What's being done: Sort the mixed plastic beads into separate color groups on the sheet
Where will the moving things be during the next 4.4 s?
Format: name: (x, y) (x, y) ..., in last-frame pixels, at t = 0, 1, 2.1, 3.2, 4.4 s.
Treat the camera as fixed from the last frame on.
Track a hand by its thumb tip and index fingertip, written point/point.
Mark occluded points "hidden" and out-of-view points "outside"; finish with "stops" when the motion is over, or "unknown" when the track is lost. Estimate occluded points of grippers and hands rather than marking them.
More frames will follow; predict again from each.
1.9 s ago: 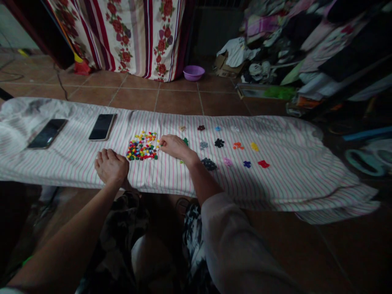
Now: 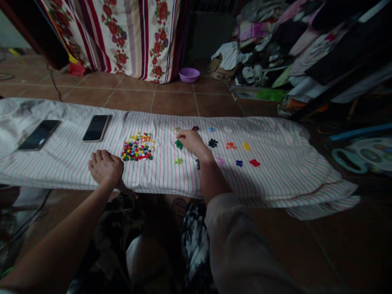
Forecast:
green bead: hidden (145, 146) (159, 135) (180, 137) hidden
right hand: (182, 139)/(175, 139) (150, 147)/(143, 148) (164, 137)/(156, 136) (185, 139)/(178, 138) unknown

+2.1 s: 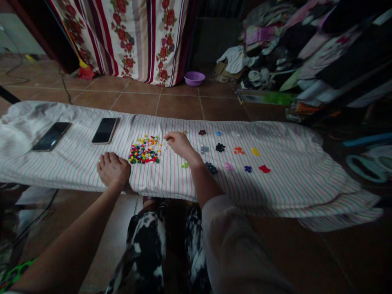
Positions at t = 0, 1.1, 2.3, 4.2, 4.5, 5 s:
green bead: (166, 139) (187, 141) hidden hidden hidden hidden
right hand: (171, 141)/(163, 140) (193, 143)/(185, 142) unknown

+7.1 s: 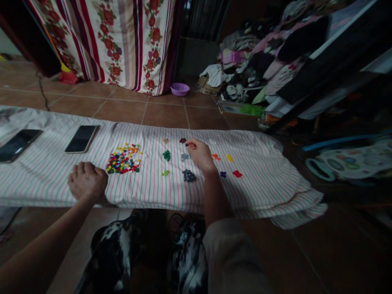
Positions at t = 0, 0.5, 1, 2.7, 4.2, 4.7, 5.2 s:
black bead: (186, 145) (203, 153) (199, 153) hidden hidden hidden hidden
right hand: (191, 148)/(185, 145) (208, 154)/(202, 152) (205, 153)/(199, 152) unknown

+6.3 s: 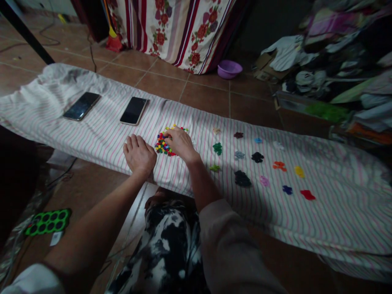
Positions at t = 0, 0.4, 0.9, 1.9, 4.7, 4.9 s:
dark blue bead: hidden (161, 137) (165, 135) (243, 139) (288, 184) hidden
right hand: (167, 138)/(163, 137) (164, 138)/(162, 136) (166, 136)/(164, 134) (250, 141)/(240, 135) (298, 189)/(284, 182) (299, 178)/(288, 179)

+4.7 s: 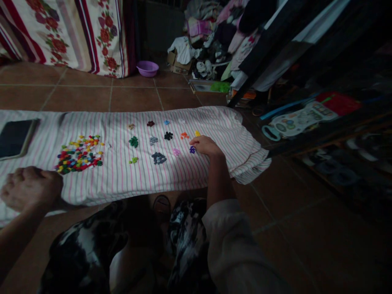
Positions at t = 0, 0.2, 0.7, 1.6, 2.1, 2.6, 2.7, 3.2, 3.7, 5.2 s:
dark blue bead: hidden hidden hidden hidden hidden (51, 147) (53, 142) (88, 136) (162, 132) (190, 145)
left hand: (48, 170)/(34, 164) (45, 170)/(35, 168) (42, 170)/(34, 165) (41, 170)/(32, 164) (40, 170)/(33, 163) (40, 171)/(33, 164) (40, 171)/(34, 164) (41, 171)/(34, 165) stops
right hand: (196, 146)/(189, 145) (191, 139)/(188, 142) (111, 146)/(112, 152) (57, 155)/(59, 156) (60, 154)/(61, 155) (54, 146)/(50, 147) (56, 142)/(50, 143) (88, 137)/(84, 134) (168, 134)/(161, 134) (195, 146)/(189, 146)

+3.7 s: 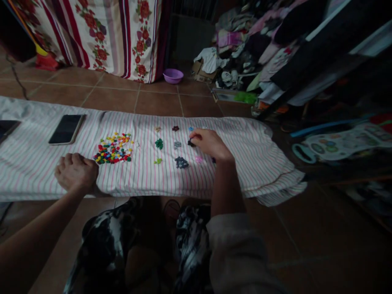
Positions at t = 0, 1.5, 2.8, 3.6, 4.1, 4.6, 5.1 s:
dark blue bead: (189, 139) (213, 155) hidden hidden hidden hidden hidden
small dark bead: hidden hidden hidden hidden hidden (94, 147) (121, 141)
right hand: (195, 141)/(189, 140) (219, 157)/(212, 155) (214, 147)/(210, 150) (106, 146)/(100, 149) (99, 152)/(96, 155) (99, 146)/(92, 148) (124, 143)/(119, 141)

